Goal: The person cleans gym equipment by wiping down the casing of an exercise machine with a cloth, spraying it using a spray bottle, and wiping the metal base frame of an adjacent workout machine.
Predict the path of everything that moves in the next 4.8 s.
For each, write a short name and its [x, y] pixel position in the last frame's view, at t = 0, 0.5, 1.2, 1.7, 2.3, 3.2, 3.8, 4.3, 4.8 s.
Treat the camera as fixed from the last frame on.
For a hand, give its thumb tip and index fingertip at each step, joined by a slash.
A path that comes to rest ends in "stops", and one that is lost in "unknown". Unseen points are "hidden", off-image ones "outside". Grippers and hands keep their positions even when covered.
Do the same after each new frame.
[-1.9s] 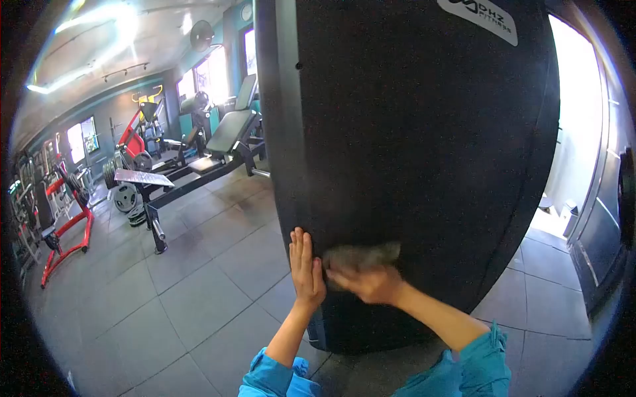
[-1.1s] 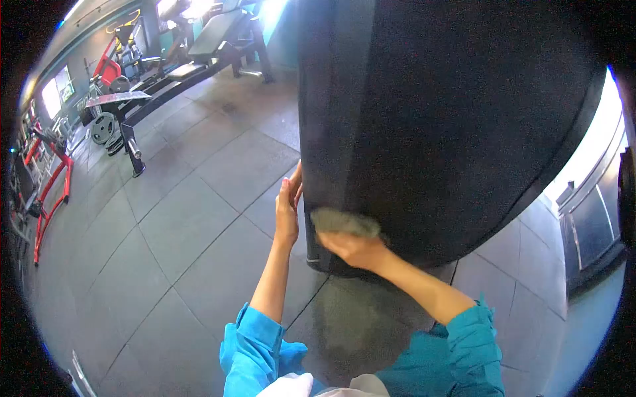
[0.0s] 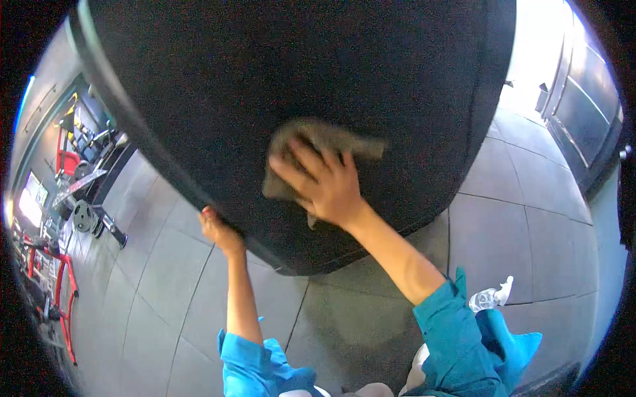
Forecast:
grey-brown cleaning cloth: [313, 151] [420, 119] [382, 127] [486, 79] [494, 18] outside hidden hidden hidden
left hand: [203, 209]/[217, 204] [195, 212]/[209, 194] [197, 215]/[207, 198] [198, 213]/[208, 200] [201, 213]/[215, 203] stops
right hand: [294, 191]/[272, 164] [383, 138]/[396, 112] [340, 169]/[354, 128] [459, 72]/[479, 57] [466, 2]/outside [148, 62]/[125, 41] unknown

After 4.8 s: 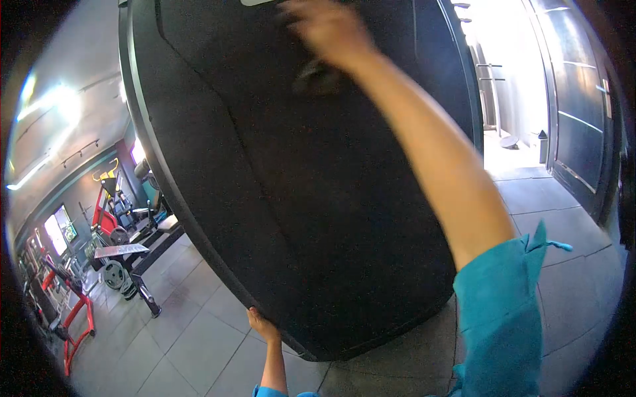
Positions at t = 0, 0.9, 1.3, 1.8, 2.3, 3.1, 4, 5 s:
grey-brown cleaning cloth: [316, 60] [471, 195] [469, 219] [427, 294] [435, 292] [380, 341] [364, 352] [354, 281]
left hand: [249, 309]/[259, 303] [246, 307]/[246, 299] [256, 303]/[229, 300] [253, 305]/[235, 299] [261, 305]/[232, 294] [259, 305]/[230, 297] [260, 305]/[228, 300] [255, 310]/[255, 298]
right hand: [296, 23]/[289, 7] [453, 200]/[463, 187] [468, 218]/[473, 205] [407, 301]/[420, 291] [432, 289]/[442, 283] [362, 342]/[374, 336] [345, 350]/[365, 342] [342, 286]/[350, 269]

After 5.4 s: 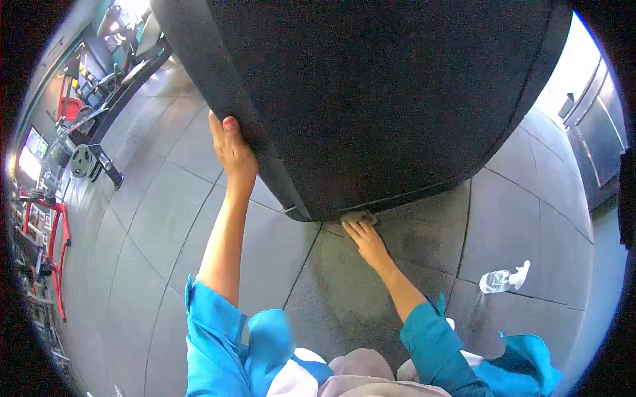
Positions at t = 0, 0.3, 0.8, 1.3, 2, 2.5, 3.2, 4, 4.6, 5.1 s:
grey-brown cleaning cloth: [359, 218] [382, 251] [330, 245] [313, 242] [319, 251] [319, 252] [316, 255] [360, 252] [382, 206] [373, 257]
clear spray bottle with white trigger: [503, 280] [503, 280] [503, 280] [503, 276] [479, 243] [493, 249] [473, 256] [508, 256] stops
left hand: [222, 121]/[223, 100] [288, 214]/[261, 198] [330, 243]/[328, 220] [312, 240]/[308, 218] [319, 251]/[317, 228] [320, 252]/[318, 230] [318, 255]/[315, 233] [354, 247]/[351, 236] [385, 215]/[384, 211] [399, 209]/[396, 201]
right hand: [358, 239]/[343, 224] [381, 243]/[398, 229] [473, 277]/[485, 288] [506, 268]/[514, 269] [461, 233]/[470, 217] [493, 227]/[488, 225] [480, 231]/[483, 230] [440, 259]/[450, 249] [401, 234]/[399, 200] [373, 257]/[361, 255]

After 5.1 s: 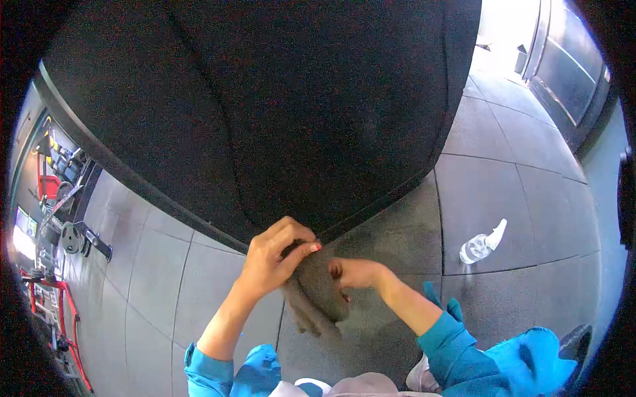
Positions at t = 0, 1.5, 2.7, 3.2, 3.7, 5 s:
grey-brown cleaning cloth: [316, 291] [423, 123] [288, 134] [276, 64] [440, 8] [397, 19]
left hand: [316, 246]/[310, 239] [186, 201]/[137, 183] [193, 210]/[141, 187] [193, 209]/[142, 186] unknown
right hand: [326, 287]/[317, 287] [401, 118]/[406, 108] [292, 148]/[282, 118] [223, 116]/[232, 81] [416, 7]/outside [390, 19]/outside

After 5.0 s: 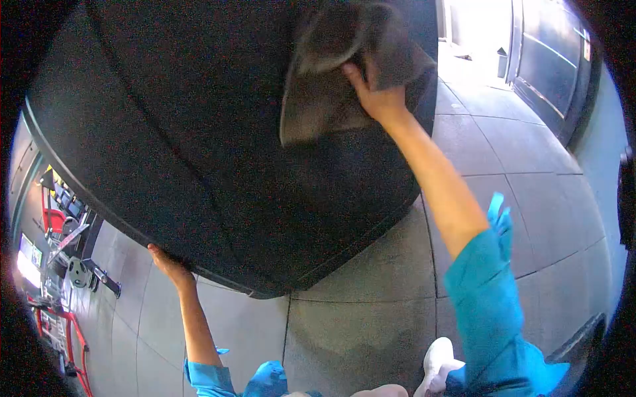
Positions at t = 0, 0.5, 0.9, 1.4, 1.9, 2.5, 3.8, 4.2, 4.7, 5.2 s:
grey-brown cleaning cloth: [348, 69] [401, 190] [360, 111] [401, 205] [359, 251] [312, 223] [135, 190] [240, 278] [271, 300] [344, 268]
left hand: [147, 245]/[155, 230] [142, 249]/[148, 231] [154, 245]/[137, 242] [159, 250]/[126, 243] [164, 248]/[127, 248] [140, 246]/[146, 225] [148, 249]/[159, 227] [136, 249]/[149, 219] [163, 242]/[146, 226] [158, 248]/[163, 239]
right hand: [339, 73]/[355, 42] [387, 179]/[395, 169] [327, 115]/[341, 81] [396, 198]/[400, 195] [336, 249]/[341, 247] [274, 237]/[280, 223] [133, 216]/[120, 185] [228, 284]/[229, 265] [259, 298]/[255, 298] [351, 258]/[341, 253]

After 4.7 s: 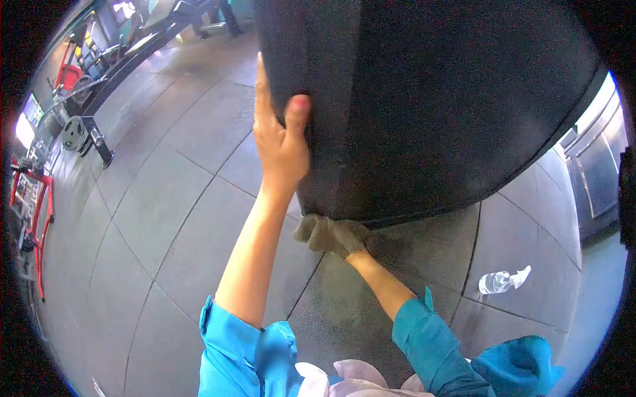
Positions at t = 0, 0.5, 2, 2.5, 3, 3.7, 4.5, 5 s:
grey-brown cleaning cloth: [331, 235] [406, 230] [353, 247] [406, 230] [472, 210] [400, 202] [405, 194] [500, 170]
left hand: [305, 96]/[260, 63] [255, 106]/[261, 99] [257, 102]/[265, 89] [243, 120]/[213, 100] [230, 126]/[180, 112] [255, 127]/[237, 104] [255, 127]/[253, 106] [251, 131]/[252, 111]
right hand: [318, 228]/[309, 226] [419, 224]/[410, 214] [327, 236]/[335, 224] [399, 210]/[409, 205] [477, 194]/[482, 198] [408, 196]/[401, 186] [371, 202]/[375, 192] [482, 159]/[495, 150]

